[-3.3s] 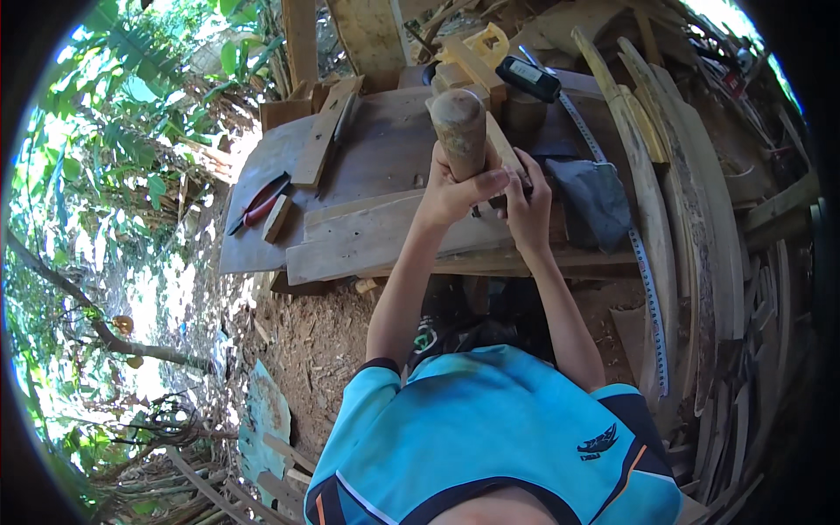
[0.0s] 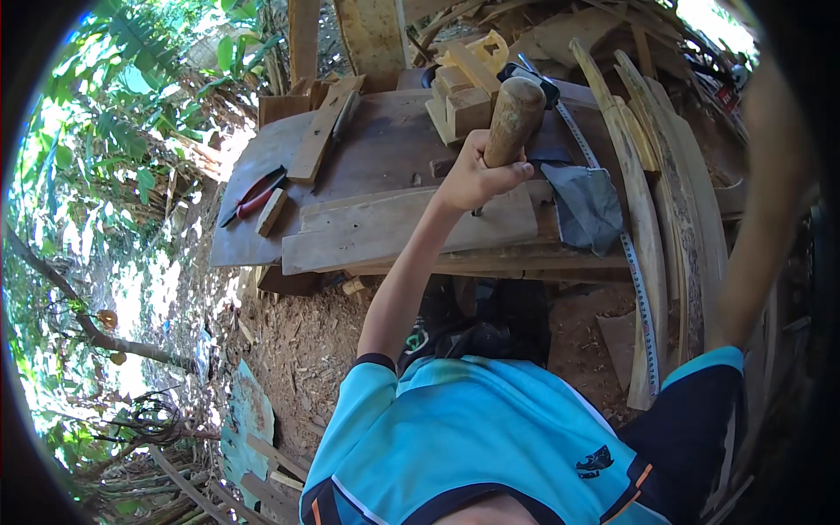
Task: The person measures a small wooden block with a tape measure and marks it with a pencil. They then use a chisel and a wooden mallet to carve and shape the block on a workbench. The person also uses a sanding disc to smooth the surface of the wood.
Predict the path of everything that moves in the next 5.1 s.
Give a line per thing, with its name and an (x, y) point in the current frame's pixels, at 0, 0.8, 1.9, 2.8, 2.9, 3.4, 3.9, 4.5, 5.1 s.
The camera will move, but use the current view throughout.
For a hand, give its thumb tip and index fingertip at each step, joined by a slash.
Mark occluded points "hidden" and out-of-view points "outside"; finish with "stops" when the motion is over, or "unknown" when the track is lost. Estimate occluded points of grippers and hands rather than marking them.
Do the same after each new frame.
chisel with round wooden handle: (505, 134) (499, 133) (526, 110) (616, 144) (626, 152) (625, 192) (508, 87) (588, 178) (490, 105)
rectangular wooden block mallet: hidden hidden hidden (471, 143) (472, 144) (474, 148) (498, 172) (470, 145) (490, 163)
left hand: (529, 173)/(517, 172) (517, 168)/(502, 165) (577, 115)/(557, 113) (647, 167)/(623, 148) (651, 176)/(630, 156) (650, 215)/(619, 200) (542, 64)/(531, 74) (614, 206)/(594, 203) (500, 119)/(481, 88)
right hand: (656, 46)/outside (646, 64)/outside (495, 170)/(501, 143) (473, 175)/(488, 141) (477, 175)/(489, 142) (485, 174)/(492, 150) (484, 168)/(493, 143) (483, 178)/(491, 146) (486, 168)/(495, 140)

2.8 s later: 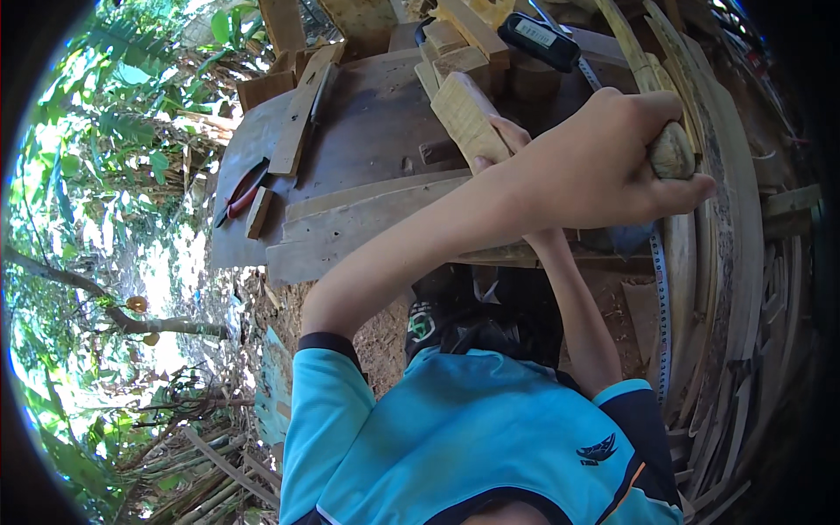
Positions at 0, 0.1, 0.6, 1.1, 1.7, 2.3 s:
chisel with round wooden handle: (663, 155) (675, 161) (664, 212) (492, 78) (619, 180) (482, 87)
rectangular wooden block mallet: (471, 122) (472, 123) (476, 126) (506, 158) (473, 120) (496, 146)
left hand: (701, 201)/(671, 160) (703, 206)/(679, 166) (691, 252)/(656, 218) (551, 38)/(535, 49) (648, 227)/(624, 208) (496, 109)/(469, 62)
right hand: (475, 162)/(493, 118) (480, 162)/(495, 119) (490, 160)/(500, 127) (488, 155)/(500, 120) (490, 161)/(499, 119) (490, 154)/(502, 117)

